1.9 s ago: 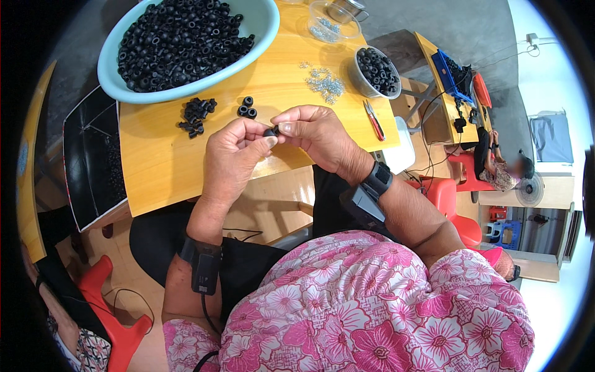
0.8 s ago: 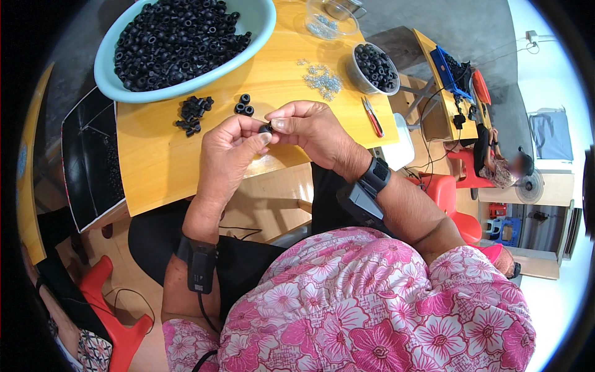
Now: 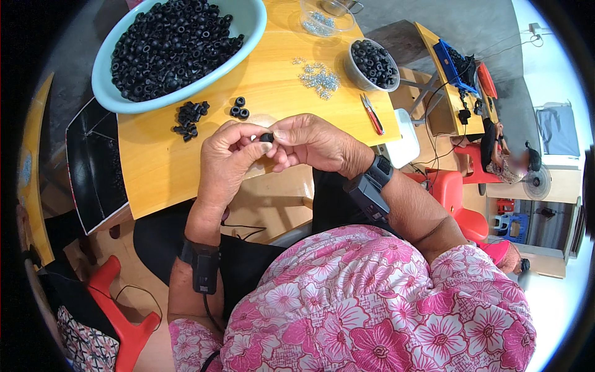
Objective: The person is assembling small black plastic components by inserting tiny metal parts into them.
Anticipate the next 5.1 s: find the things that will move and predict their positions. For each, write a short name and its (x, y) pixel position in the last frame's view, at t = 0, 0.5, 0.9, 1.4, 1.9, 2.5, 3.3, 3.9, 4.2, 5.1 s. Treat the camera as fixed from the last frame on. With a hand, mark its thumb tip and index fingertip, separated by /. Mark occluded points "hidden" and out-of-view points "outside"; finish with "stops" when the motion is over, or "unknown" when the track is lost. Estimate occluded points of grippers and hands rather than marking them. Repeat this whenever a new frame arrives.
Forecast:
black plastic round cap: (267, 139) (275, 158) (282, 180) (292, 203) (294, 196) (292, 193) (289, 193) (286, 192) (286, 190) (375, 59)
left hand: (266, 146)/(266, 135) (273, 167)/(274, 157) (279, 188)/(282, 175) (291, 209)/(292, 195) (312, 210)/(291, 167) (310, 210)/(290, 170) (307, 207)/(289, 168) (299, 201)/(285, 172) (293, 196)/(283, 168) (267, 204)/(264, 179)
right hand: (277, 131)/(268, 147) (285, 151)/(277, 163) (293, 171)/(282, 182) (305, 197)/(291, 205) (301, 203)/(286, 199) (299, 203)/(283, 186) (300, 203)/(286, 195) (297, 201)/(289, 197) (292, 194)/(287, 190) (374, 66)/(380, 61)

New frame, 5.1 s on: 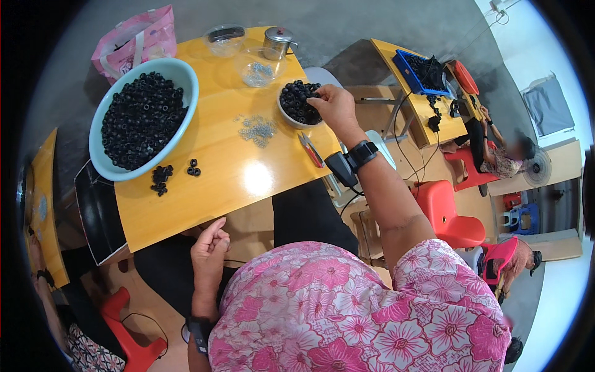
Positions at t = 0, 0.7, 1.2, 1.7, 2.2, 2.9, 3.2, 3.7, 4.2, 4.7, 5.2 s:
black plastic round cap: (197, 172) (197, 172) (197, 172) (199, 172) (203, 199) (217, 230) (214, 239) (216, 234) (221, 230) (216, 214) (213, 216)
left hand: (226, 241)/(223, 221) (225, 244)/(223, 227) (214, 247)/(209, 229) (212, 244)/(209, 228) (209, 242)/(202, 223) (209, 233)/(216, 223) (211, 238)/(218, 227) (216, 238)/(218, 231) (221, 234)/(222, 228) (215, 217)/(218, 210) (210, 220)/(214, 212)
right hand: (311, 102)/(318, 96) (322, 119)/(326, 104) (226, 166)/(221, 159) (205, 177)/(207, 168) (208, 198)/(208, 197) (223, 234)/(214, 225) (223, 241)/(210, 231) (266, 160)/(264, 156) (270, 155)/(271, 151) (234, 183)/(229, 170) (231, 186)/(227, 182)

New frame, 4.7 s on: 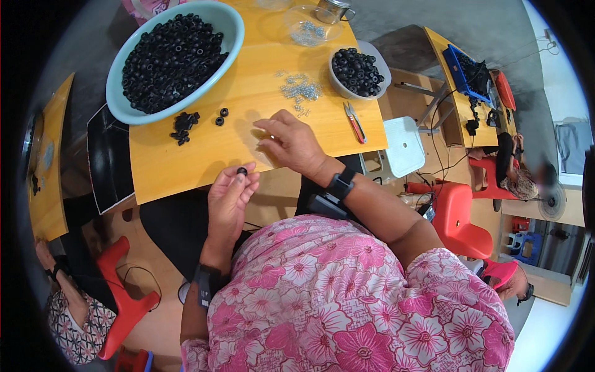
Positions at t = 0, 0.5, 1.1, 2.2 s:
black plastic round cap: (242, 172) (238, 174) (239, 186) (240, 187)
left hand: (239, 175)/(244, 167) (233, 177)/(239, 169) (237, 189)/(241, 180) (237, 190)/(244, 185)
right hand: (267, 141)/(263, 127) (261, 144)/(258, 139) (254, 182)/(244, 170) (245, 191)/(233, 183)

